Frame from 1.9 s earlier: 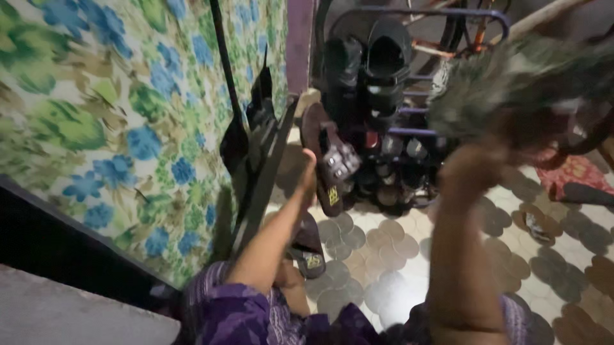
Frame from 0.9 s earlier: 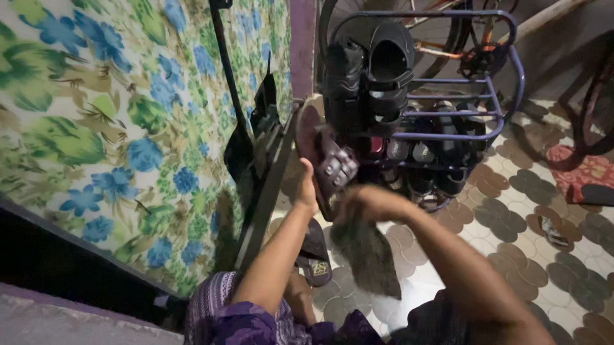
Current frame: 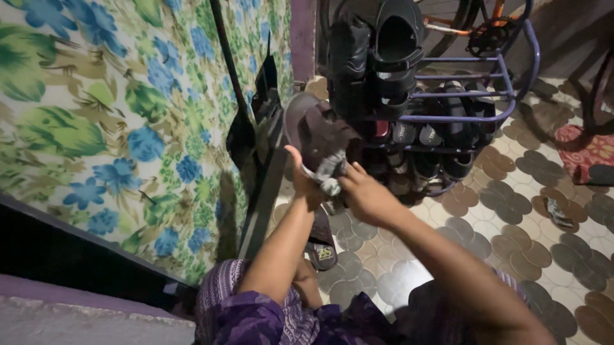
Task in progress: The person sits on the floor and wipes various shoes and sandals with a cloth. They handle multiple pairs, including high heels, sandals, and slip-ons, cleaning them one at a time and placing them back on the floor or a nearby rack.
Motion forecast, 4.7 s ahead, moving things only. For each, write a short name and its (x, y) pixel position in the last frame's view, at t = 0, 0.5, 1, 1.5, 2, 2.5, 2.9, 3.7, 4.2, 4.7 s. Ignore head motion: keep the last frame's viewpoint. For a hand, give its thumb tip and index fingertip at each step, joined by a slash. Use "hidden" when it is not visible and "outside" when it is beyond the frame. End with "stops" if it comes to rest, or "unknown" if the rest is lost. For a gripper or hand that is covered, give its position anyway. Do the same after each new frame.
grey-green patterned cloth: (331, 172) (336, 189) (388, 175) (372, 223) (371, 261) (371, 269) (372, 275) (368, 281) (389, 261) (408, 253)
brown ZS sandal: (319, 142) (319, 136) (289, 129) (335, 161) (352, 214) (367, 213) (382, 218) (394, 231) (417, 223) (439, 217)
brown ZS sandal: (320, 241) (320, 241) (320, 241) (320, 241) (311, 226) (339, 210) (365, 203) (378, 213) (398, 213) (418, 212)
left hand: (287, 146)/(325, 137) (286, 144)/(309, 132) (260, 131)/(281, 116) (303, 154)/(318, 156) (308, 221)/(298, 222) (323, 211)/(317, 204) (348, 204)/(347, 194) (373, 213)/(364, 206) (386, 224)/(383, 223) (424, 224)/(413, 228)
right hand: (349, 193)/(338, 175) (343, 200)/(336, 185) (391, 175)/(404, 164) (350, 187)/(347, 188) (362, 235)/(358, 229) (367, 245)/(365, 233) (374, 253)/(370, 233) (377, 253)/(370, 250) (421, 233)/(410, 227) (436, 225)/(428, 222)

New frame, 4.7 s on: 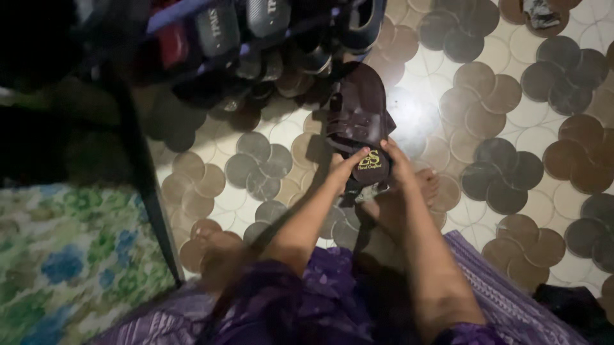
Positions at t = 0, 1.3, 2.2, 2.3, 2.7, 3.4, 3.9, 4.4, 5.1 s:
grey-green patterned cloth: (357, 195) hidden hidden hidden (408, 90) (369, 118) (364, 119) (359, 120) (345, 116)
brown ZS sandal: (389, 123) (379, 44) (377, 43) (380, 39) (376, 39) (375, 40) hidden hidden hidden
brown ZS sandal: (360, 123) (361, 69) (359, 72) (358, 70) (352, 68) (357, 67) (361, 67) (366, 68) hidden
left hand: (366, 151)/(360, 149) (368, 89)/(336, 77) (349, 83)/(340, 94) (348, 84)/(341, 95) (350, 83)/(335, 81) (351, 82)/(340, 84) (378, 69)/(379, 51) outside outside
right hand: (385, 142)/(376, 133) (379, 66)/(384, 64) (366, 74)/(380, 63) (363, 74)/(374, 49) (365, 71)/(363, 67) (364, 78)/(372, 54) (362, 81)/(368, 67) (362, 81)/(367, 75) (353, 80)/(362, 77)

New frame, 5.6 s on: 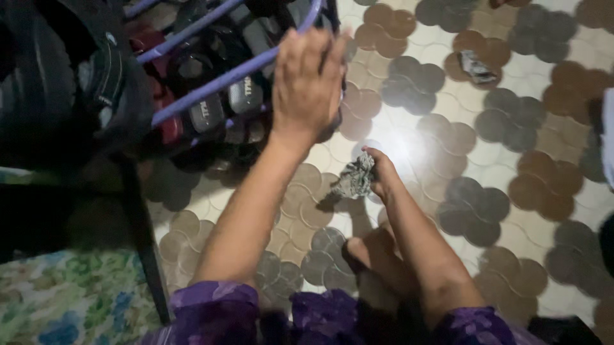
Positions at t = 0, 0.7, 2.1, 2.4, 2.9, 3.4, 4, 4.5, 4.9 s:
grey-green patterned cloth: (355, 177) (507, 230) (538, 197) (511, 175) (416, 182) (423, 163) (450, 136) (450, 140) (428, 167)
black strap shoe: hidden outside outside outside (522, 154) (502, 146) (522, 106) (518, 106) (479, 137)
left hand: (344, 72)/(343, 32) (489, 224)/(513, 215) (526, 193)/(541, 188) (500, 176)/(509, 162) (432, 185)/(440, 173) (464, 200)/(474, 178) (488, 161)/(497, 159) (489, 158)/(496, 159) (470, 186)/(471, 181)
right hand: (367, 147)/(359, 148) (550, 211)/(551, 196) outside outside (447, 197)/(452, 187) (590, 173)/(600, 163) outside outside (582, 131)/(591, 134)

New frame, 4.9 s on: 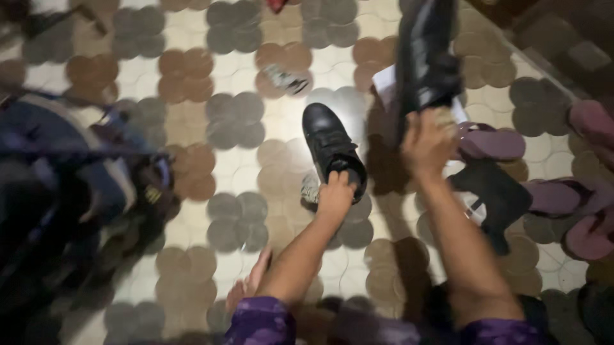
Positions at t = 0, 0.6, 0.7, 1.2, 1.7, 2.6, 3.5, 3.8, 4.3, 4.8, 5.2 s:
grey-green patterned cloth: (310, 189) (288, 222) (290, 221) (278, 228) (282, 212) (377, 194) (404, 179) (421, 183) (431, 185) (433, 186) (420, 189)
black strap shoe: (334, 150) (358, 151) (356, 147) (293, 151) (243, 148) stops
black strap shoe with beige sock inside: (429, 67) (314, 163) (316, 165) (262, 180) (222, 182) stops
black cap: (487, 199) (487, 199) (487, 199) (487, 199) (487, 199) (600, 78) (501, 42) stops
black slip-on shoe: outside outside outside outside outside outside outside (527, 215) (483, 194) (482, 198) (467, 198)
left hand: (353, 192)/(353, 186) (283, 204)/(283, 194) (286, 204)/(286, 193) (266, 205)/(259, 196) (284, 198)/(284, 191) (386, 188)/(390, 186) (427, 190)/(433, 187) (451, 199)/(459, 183) (466, 204)/(511, 201) (466, 209)/(513, 208) (459, 209)/(477, 210)
right hand: (411, 117)/(420, 115) (316, 193)/(326, 184) (338, 182)/(352, 173) (292, 198)/(295, 178) (367, 184)/(365, 173) (590, 84)/outside outside (570, 228)/(573, 226) outside outside outside

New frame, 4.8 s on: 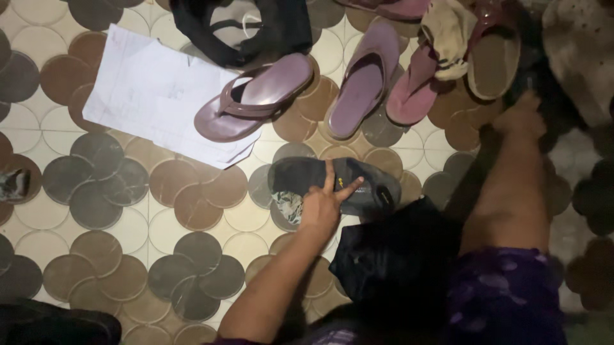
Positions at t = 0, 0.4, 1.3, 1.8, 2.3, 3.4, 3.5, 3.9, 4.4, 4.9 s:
grey-green patterned cloth: (287, 206) (282, 211) (184, 343) (163, 320) (170, 316) (209, 230) (204, 225) (189, 221) (222, 191) (203, 245)
black slip-on shoe: (334, 187) (324, 195) (195, 264) (125, 282) (95, 296) stops
black slip-on shoe: (537, 77) (480, 99) (233, 212) (170, 232) (127, 248) stops
purple flip-flop: (253, 98) (253, 98) (253, 98) (253, 98) (253, 98) (253, 98) (253, 98) (227, 108) (217, 170) (187, 211)
purple flip-flop: (364, 79) (364, 79) (364, 79) (364, 79) (364, 79) (364, 79) (364, 79) (364, 79) (348, 89) (263, 154)
left hand: (329, 204)/(362, 178) (326, 205)/(340, 195) (232, 309)/(209, 294) (168, 319)/(142, 298) (163, 303)/(157, 297) (219, 229)/(218, 225) (215, 221)/(213, 220) (200, 214)/(196, 207) (229, 190)/(201, 167) (183, 235)/(165, 217)
right hand: (493, 120)/(530, 94) (456, 131)/(471, 126) (270, 254)/(252, 238) (228, 283)/(207, 269) (239, 268)/(233, 258) (304, 139)/(302, 131) (302, 129)/(298, 107) (257, 123)/(264, 118) (311, 130)/(324, 108) (265, 209)/(275, 186)

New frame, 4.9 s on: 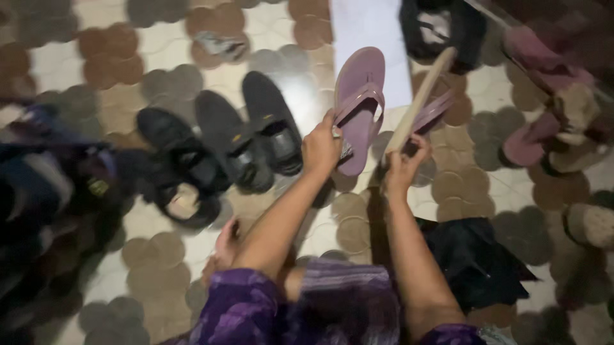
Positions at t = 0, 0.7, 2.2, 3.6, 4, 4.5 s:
grey-green patterned cloth: (342, 144) (175, 275) (198, 334) (104, 247) (201, 234) outside
purple flip-flop: (359, 108) (153, 270) (137, 300) (137, 300) (167, 251) outside
purple flip-flop: (424, 105) (195, 203) (195, 189) stops
left hand: (335, 127)/(332, 108) (156, 276)/(141, 263) (208, 313)/(206, 309) (76, 272)/(81, 265) (177, 255)/(156, 247) (60, 328)/(14, 327)
right hand: (395, 149)/(415, 135) (238, 248)/(229, 230) (256, 271)/(251, 255) (124, 216)/(122, 218) (191, 218)/(187, 214) outside

